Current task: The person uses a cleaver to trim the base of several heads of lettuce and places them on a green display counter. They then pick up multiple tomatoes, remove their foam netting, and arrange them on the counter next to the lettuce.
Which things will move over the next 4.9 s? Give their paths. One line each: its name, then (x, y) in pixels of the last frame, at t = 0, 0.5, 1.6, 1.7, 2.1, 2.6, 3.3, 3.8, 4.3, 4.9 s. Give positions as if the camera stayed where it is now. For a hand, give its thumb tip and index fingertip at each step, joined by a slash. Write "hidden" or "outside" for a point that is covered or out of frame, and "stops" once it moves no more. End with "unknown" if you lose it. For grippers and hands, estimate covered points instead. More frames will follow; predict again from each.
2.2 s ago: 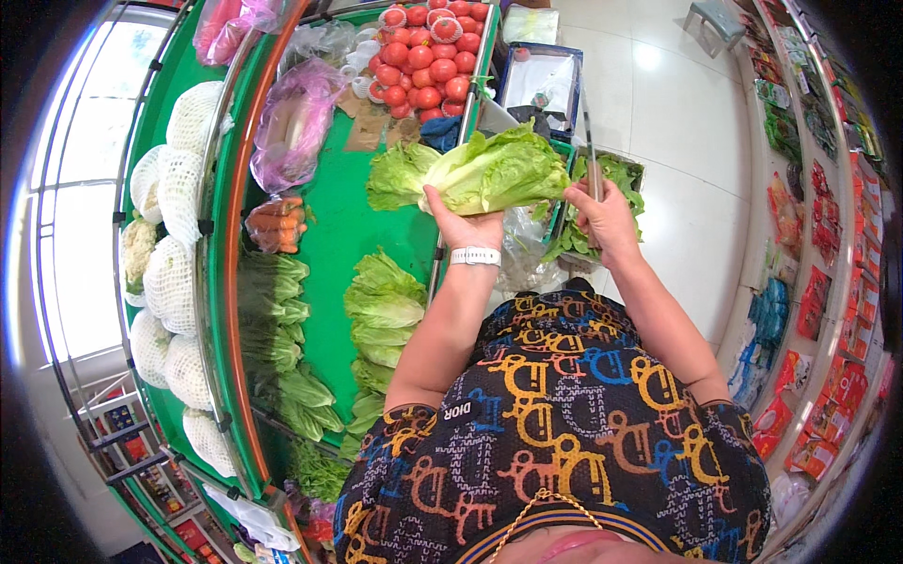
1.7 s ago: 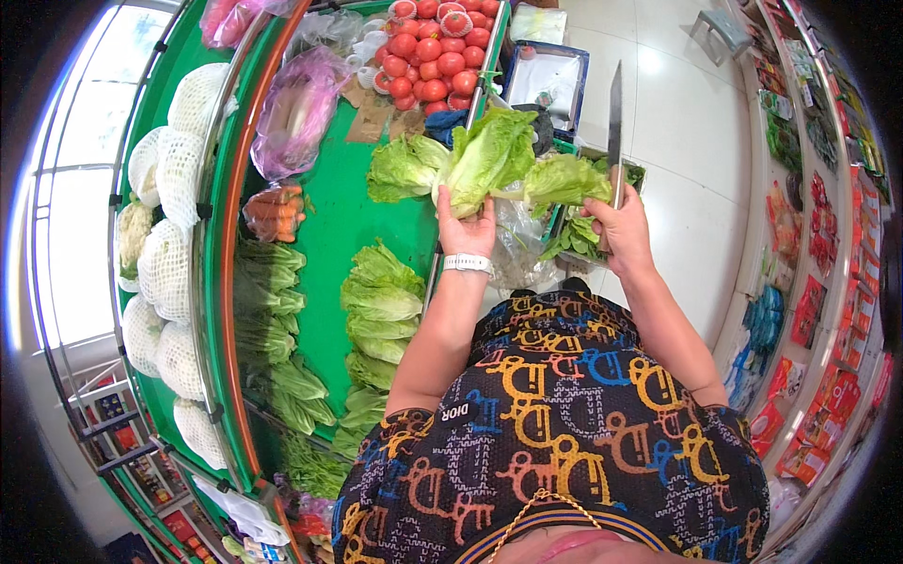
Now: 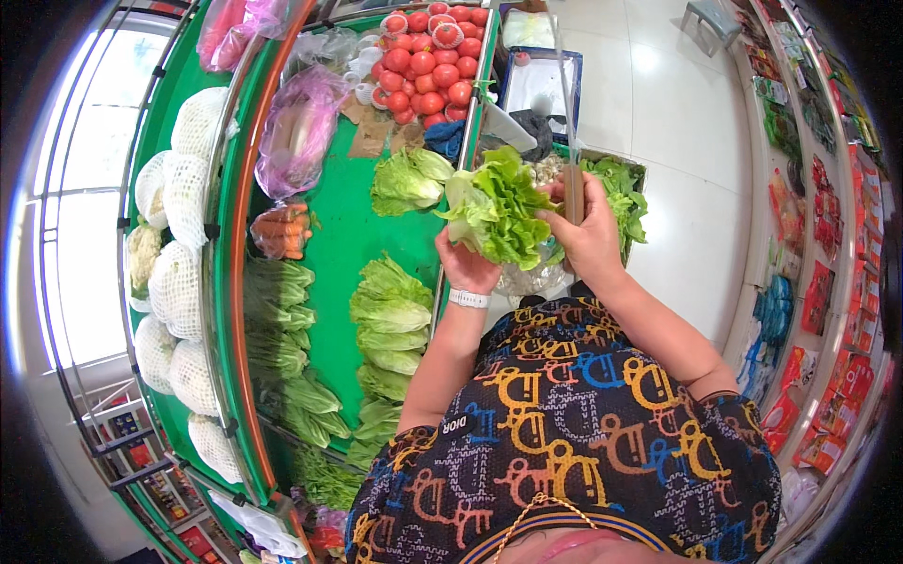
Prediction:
steel cleaver with wooden handle: (567, 120) (579, 110) (608, 120) (532, 190) (505, 246) (539, 233) (546, 228) (547, 223) (564, 206) (654, 142)
large head of lettuce: (497, 209) (468, 219) (484, 249) (498, 249) (540, 205) (571, 197) (552, 279) (551, 277) (560, 264) (599, 238)
left hand: (445, 225)/(476, 199) (418, 236)/(448, 206) (458, 240)/(466, 196) (483, 226)/(483, 198) (514, 216)/(526, 199) (538, 203)/(550, 190) (535, 197)/(555, 191) (557, 224)/(558, 198) (569, 229)/(568, 197) (577, 232)/(589, 191)
right hand: (540, 213)/(558, 177) (579, 207)/(580, 174) (610, 205)/(623, 205) (593, 236)/(604, 228) (590, 264)/(598, 256) (612, 268)/(623, 261) (620, 266)/(631, 261) (619, 269)/(632, 259) (624, 260)/(637, 256) (629, 224)/(645, 212)

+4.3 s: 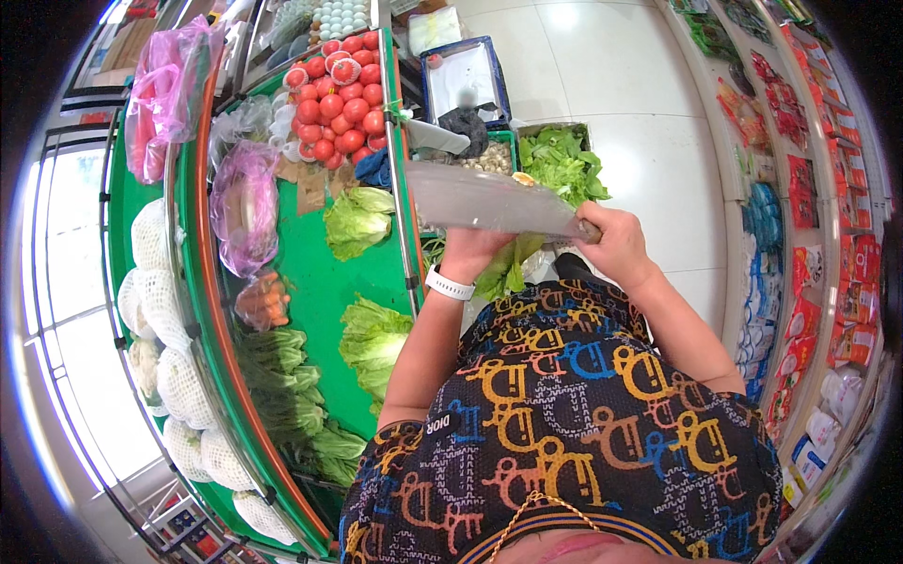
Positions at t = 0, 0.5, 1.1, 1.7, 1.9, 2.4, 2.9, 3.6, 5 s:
steel cleaver with wooden handle: (494, 202) (563, 103) (556, 70) (564, 164) (580, 175) (618, 194) (602, 192) (608, 190) (440, 243)
large head of lettuce: (508, 259) (537, 223) (389, 281) (331, 333) (333, 322) (332, 295) (359, 302) stops
large head of lettuce: (357, 226) (357, 226) (357, 226) (357, 226) (357, 226) (357, 226) (357, 226) (346, 222) (477, 287)
left hand: (511, 220)/(500, 188) (510, 225)/(515, 177) (442, 227)/(445, 185) (390, 305)/(385, 273) (403, 300)/(396, 272) (399, 307)/(399, 271) (407, 272)/(399, 262) (370, 232)/(360, 207) (475, 220)/(475, 195)
right hand: (573, 233)/(585, 225) (564, 196)/(579, 177) (574, 161)/(582, 143) (582, 203)/(587, 202) (594, 217)/(601, 218) (624, 240)/(630, 241) (611, 240)/(618, 244) (616, 243)/(624, 246) (532, 261)/(530, 249)

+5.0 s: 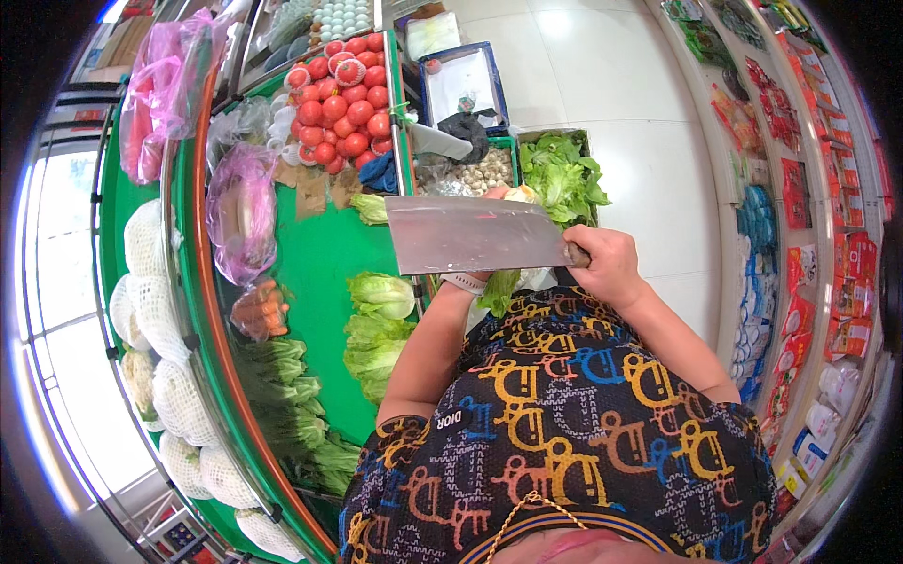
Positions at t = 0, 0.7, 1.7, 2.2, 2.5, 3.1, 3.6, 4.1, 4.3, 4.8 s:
steel cleaver with wooden handle: (480, 235) (484, 222) (579, 154) (568, 157) (584, 140) (548, 161) (575, 193) (626, 223) (625, 229) (615, 228)
large head of lettuce: (508, 282) (511, 278) (523, 217) (519, 199) (457, 217) (413, 237) (301, 289) (354, 287) (380, 317) (376, 320)
left hand: (509, 214)/(505, 191) (534, 223)/(534, 196) (540, 229)/(516, 184) (538, 251)/(551, 228) (448, 227)/(417, 202) (350, 273)/(371, 237) (288, 292)/(271, 286) (389, 292)/(383, 265) (412, 324)/(408, 295) (402, 211)/(405, 197)
right hand: (570, 252)/(569, 241) (576, 250)/(577, 239) (593, 229)/(601, 224) (565, 220)/(572, 212) (579, 196)/(587, 189) (560, 200)/(571, 201) (581, 218)/(594, 225) (629, 243)/(638, 254) (626, 247)/(635, 258) (623, 251)/(632, 262)

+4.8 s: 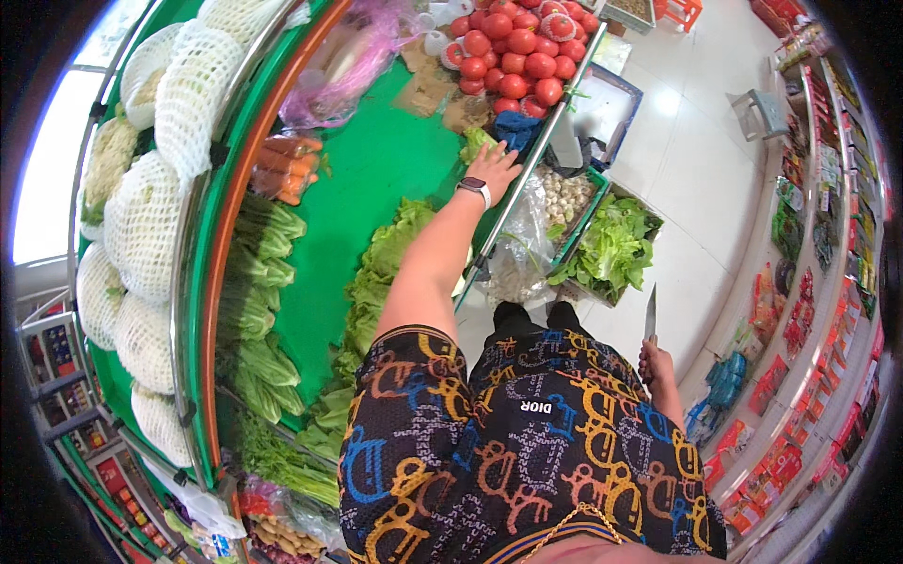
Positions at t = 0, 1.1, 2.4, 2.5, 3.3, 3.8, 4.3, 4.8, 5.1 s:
steel cleaver with wooden handle: (650, 319) (658, 296) (655, 294) (674, 260) (665, 231) (675, 245) (700, 266) (639, 244) (640, 271)
small head of lettuce: (481, 147) (567, 240) (641, 274) (641, 272) (633, 277) (632, 281) (663, 301) (577, 216) (440, 202)
left hand: (504, 175)/(515, 165) (575, 252)/(565, 213) (641, 281)/(642, 251) (641, 260)/(643, 246) (615, 236)/(630, 246) (622, 232)/(636, 250) (650, 237)/(624, 217) (578, 240)/(574, 191) (452, 207)/(474, 200)
right hand: (644, 340)/(646, 353) (644, 296)/(654, 297) (644, 323)/(650, 330) (648, 316)/(654, 327) (643, 276)/(645, 284) (654, 290)/(656, 290) (681, 305)/(680, 307) (639, 283)/(637, 290) (635, 304)/(637, 313)

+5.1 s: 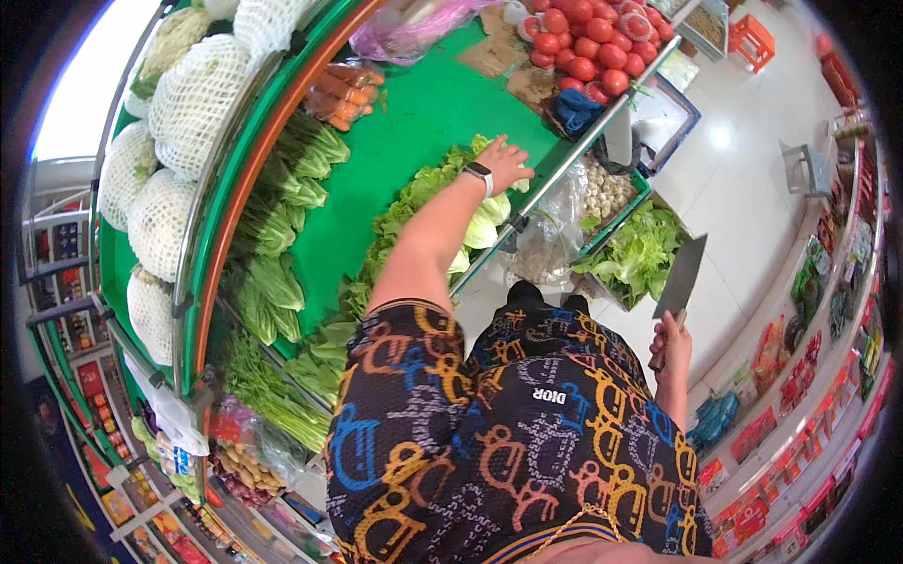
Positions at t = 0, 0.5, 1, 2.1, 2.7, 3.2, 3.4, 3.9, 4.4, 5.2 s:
steel cleaver with wooden handle: (679, 282) (669, 301) (646, 368) (688, 289) (623, 200) (456, 164) stops
left hand: (510, 172)/(532, 171) (451, 124)/(443, 108) (415, 118)/(393, 110) (677, 240)/(682, 230) (650, 261)/(641, 255) (478, 177)/(481, 179) (475, 177)/(479, 180) (503, 193)/(497, 174) (567, 177)/(551, 149) (560, 189)/(554, 172)
right hand: (667, 312)/(666, 322) (660, 327)/(658, 337) (637, 373)/(633, 385) (680, 301)/(681, 315) (627, 287)/(638, 263) (627, 334)/(632, 327) (635, 352)/(638, 350) (641, 356)/(643, 353) (651, 289)/(651, 284) (573, 130)/(562, 127)

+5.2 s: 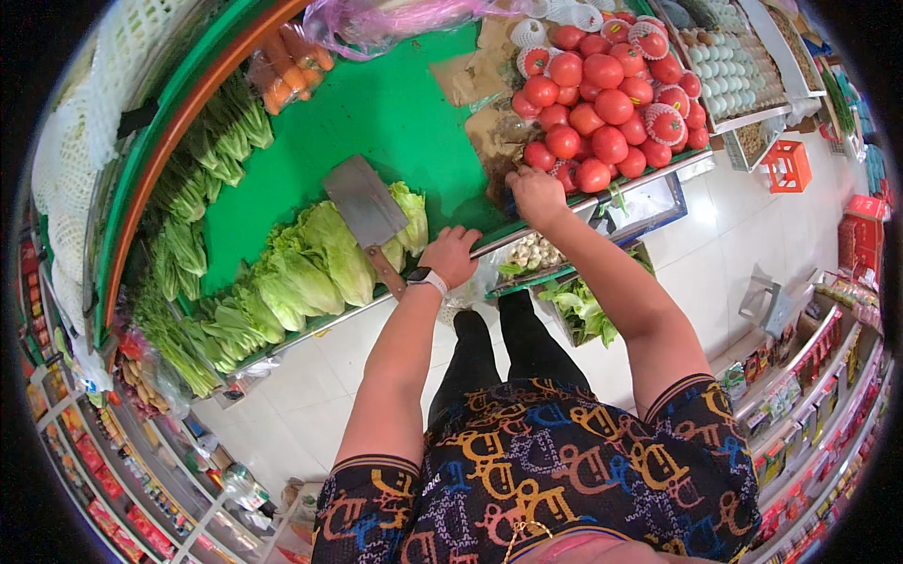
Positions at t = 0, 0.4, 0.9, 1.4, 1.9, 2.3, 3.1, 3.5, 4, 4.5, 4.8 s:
red tomato: (542, 90) (537, 89) (501, 61) (530, 94) (598, 261) stops
red tomato: (526, 104) (526, 104) (526, 104) (526, 104) (526, 104) (524, 103) (533, 116) (636, 283) (632, 277) (627, 269) hidden
right hand: (519, 200)/(510, 190) (543, 99)/(528, 85) (515, 66)/(513, 49) (567, 86)/(529, 88) (628, 286)/(635, 279) (526, 109)/(512, 91) (543, 118)/(538, 101) (635, 285)/(639, 270) (545, 171)/(538, 148) (532, 57)/(531, 45) (529, 36)/outside

